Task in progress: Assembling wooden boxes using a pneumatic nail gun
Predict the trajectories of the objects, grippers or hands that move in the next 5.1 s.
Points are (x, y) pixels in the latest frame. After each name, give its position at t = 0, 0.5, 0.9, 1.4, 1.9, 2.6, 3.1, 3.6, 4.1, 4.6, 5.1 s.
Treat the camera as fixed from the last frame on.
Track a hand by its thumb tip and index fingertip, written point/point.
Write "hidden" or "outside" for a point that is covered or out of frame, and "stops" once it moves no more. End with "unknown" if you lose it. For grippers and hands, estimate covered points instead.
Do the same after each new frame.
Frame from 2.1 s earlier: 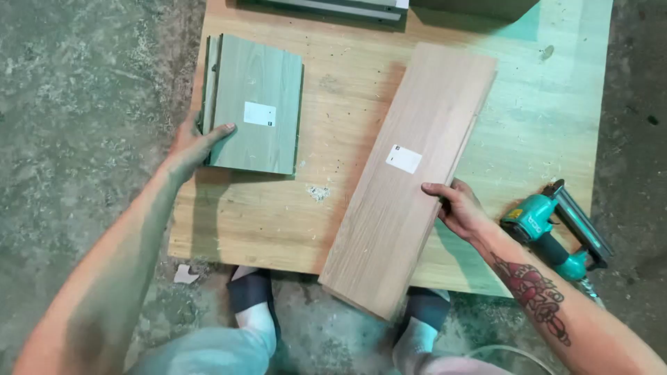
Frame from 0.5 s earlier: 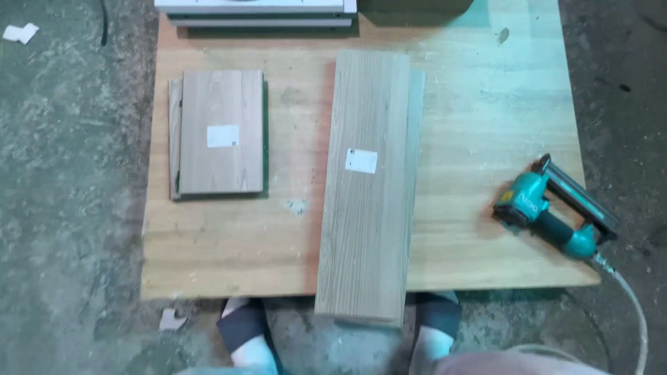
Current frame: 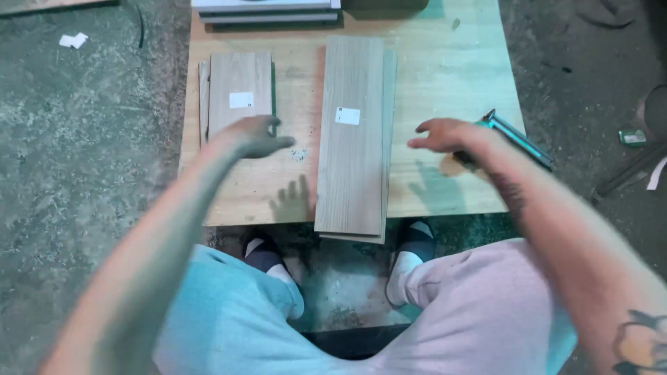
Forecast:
long wooden board with white label: (352, 133) (355, 128) (357, 136) (322, 131) (320, 110) (301, 136) (341, 125) (333, 119) (352, 67) (373, 93) (375, 86)
long wooden board with white label: (388, 146) (388, 146) (388, 146) (370, 150) (377, 140) (373, 140) (431, 116) (438, 94) (444, 90) stops
short wooden board with white label: (241, 94) (241, 94) (241, 94) (241, 94) (241, 94) (241, 94) (241, 94) (241, 94) (241, 94) (244, 87) (257, 97)
left hand: (292, 136)/(276, 122) (348, 179)/(323, 170) (334, 176)/(317, 182) (295, 169)/(299, 189) (300, 153)/(308, 176) (282, 168)/(270, 187) (334, 164)/(319, 172) (321, 174)/(306, 179) (379, 182)/(371, 164) (270, 117)/(269, 136) (276, 129)/(258, 137)
right hand: (411, 142)/(422, 132) (369, 168)/(387, 155) (370, 166)/(379, 171) (378, 174)/(391, 174) (385, 202)/(409, 210) (370, 199)/(389, 217) (440, 172)/(451, 190) (434, 158)/(447, 176) (359, 142)/(377, 140) (387, 161)/(398, 136) (385, 142)/(386, 135)

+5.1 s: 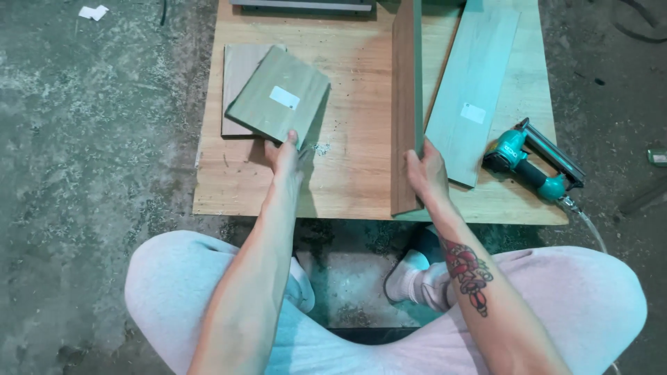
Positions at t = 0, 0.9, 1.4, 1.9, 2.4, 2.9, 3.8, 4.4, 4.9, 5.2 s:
long wooden board with white label: (407, 102) (417, 122) stops
short wooden board with white label: (278, 95) (322, 138) (325, 163) (333, 161) (331, 158) (330, 159) (331, 165) (325, 165) (335, 176) (330, 169)
left hand: (294, 127)/(275, 133) (292, 173)/(280, 162) (367, 231)/(351, 188) (345, 197)/(350, 174) (369, 218)/(366, 195) (376, 198)/(372, 191) (384, 209)/(376, 212) (377, 202)/(374, 198) (332, 196)/(349, 161) (319, 167)/(329, 156)
right hand: (407, 152)/(408, 144) (383, 115)/(400, 100) (354, 188)/(365, 179) (359, 210)/(377, 220) (364, 212)/(367, 207) (365, 206)/(372, 211) (370, 212)/(373, 210) (369, 209)/(370, 207) (363, 217)/(370, 194) (376, 254)/(381, 234)

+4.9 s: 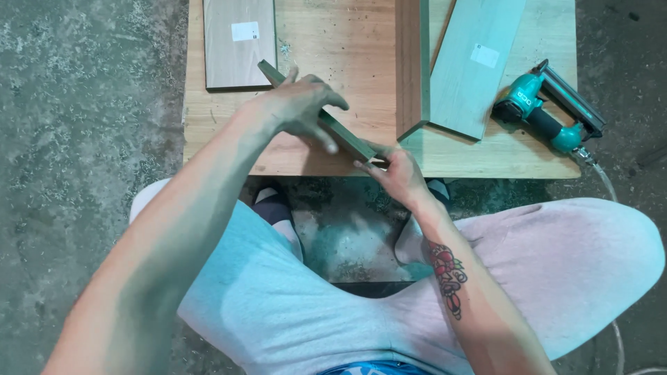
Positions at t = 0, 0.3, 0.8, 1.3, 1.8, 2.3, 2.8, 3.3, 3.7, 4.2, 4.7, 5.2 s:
short wooden board with white label: (323, 121) (321, 116) (316, 109) (323, 115) (318, 116) (316, 117) (356, 89) (355, 91) (359, 86) (334, 63) (344, 146) (331, 71)
left hand: (324, 146)/(343, 109) (310, 116)/(322, 104) (367, 159)/(372, 138) (291, 98)/(287, 70) (275, 73)/(262, 66) (253, 60)/(244, 50) (219, 48)/(211, 49) (194, 56)/(200, 40) (216, 73)/(207, 56) (214, 68)/(202, 55) (220, 71)/(209, 58) (206, 75)/(192, 58)
right hand: (357, 169)/(365, 145) (373, 208)/(379, 188) (366, 158)/(367, 147) (369, 160)/(365, 143) (368, 164)/(365, 143) (354, 154)/(361, 140) (356, 51)/(375, 53) (358, 51)/(381, 56) (363, 44)/(385, 51) (329, 71)/(320, 58) (364, 170)/(337, 149) (344, 91)/(315, 73)

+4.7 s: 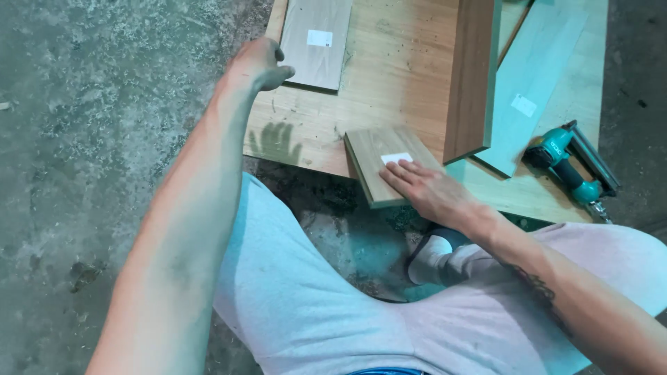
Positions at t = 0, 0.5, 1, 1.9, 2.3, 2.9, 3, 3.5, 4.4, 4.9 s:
short wooden board with white label: (391, 165) (390, 95) (413, 228) (426, 221) (477, 196) (392, 170) (391, 172) (393, 167) stops
left hand: (285, 75)/(276, 62) (275, 75)/(265, 58) (286, 82)/(276, 66) (331, 136)/(342, 98) (433, 189)/(457, 176) (402, 172)/(413, 170) (402, 172)/(413, 167) (426, 174)/(435, 164) (435, 170)/(436, 167) (428, 167)/(435, 165)
right hand: (405, 190)/(383, 166) (396, 115)/(374, 94) (428, 263)/(405, 232) (442, 251)/(419, 218) (478, 224)/(489, 207) (504, 143)/(494, 137) (498, 145)/(484, 141) (482, 163)/(477, 168) (453, 230)/(453, 218) (454, 184)/(467, 165)

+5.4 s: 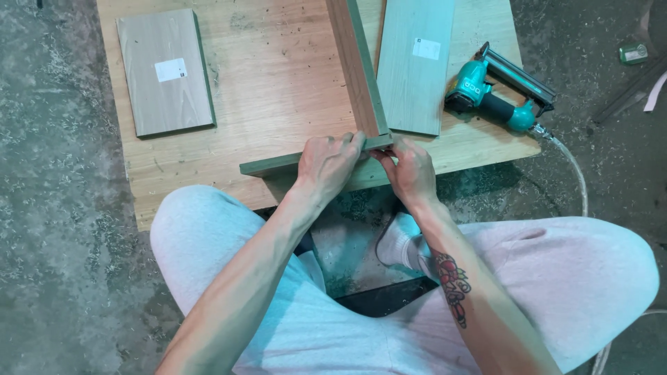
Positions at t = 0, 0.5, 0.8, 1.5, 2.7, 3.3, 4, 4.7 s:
long wooden board with white label: (355, 57) (355, 57) (355, 57) (355, 57) (372, 40) (370, 46) (375, 49) (379, 51)
short wooden board with white label: (313, 166) (312, 165) (312, 163) (310, 164) (299, 163) (300, 167) (304, 161) (306, 160)
left hand: (344, 148)/(355, 144) (346, 147)/(355, 142) (346, 147)/(355, 143) (367, 149)/(371, 124) (371, 137)/(376, 131) (375, 139)/(375, 135) (375, 136)/(379, 134) (379, 135)/(381, 129)
right hand: (367, 153)/(377, 147) (371, 153)/(376, 147) (369, 153)/(375, 150) (370, 152)/(375, 151) (364, 156)/(364, 148) (359, 160)/(355, 155) (360, 162)/(359, 159) (363, 159)/(360, 156)

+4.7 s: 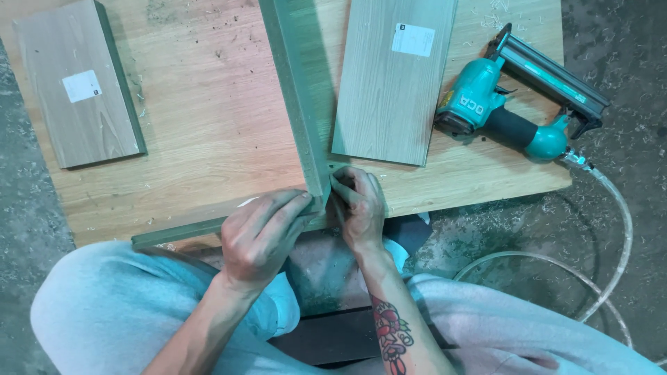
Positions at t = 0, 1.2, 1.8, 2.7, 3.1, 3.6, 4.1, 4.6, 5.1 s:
long wooden board with white label: (293, 85) (252, 98) (254, 30) (260, 43) (268, 48) (272, 72) (281, 71) stops
short wooden board with white label: (225, 225) (210, 233) (209, 242) (222, 234) (224, 232) (239, 211) stops
left hand: (307, 207)/(312, 197) (301, 216)/(306, 209) (290, 228)/(301, 217) (293, 219)/(305, 212) (299, 213)/(304, 209) (301, 222)/(304, 215) (305, 215)/(309, 210) stops
right hand: (331, 189)/(330, 183) (350, 194)/(340, 158) (287, 135)/(310, 124) (292, 132)/(312, 119) (282, 125)/(313, 120) (336, 204)/(337, 184) (332, 190)/(337, 175) (335, 193)/(335, 178) (337, 191)/(334, 181)

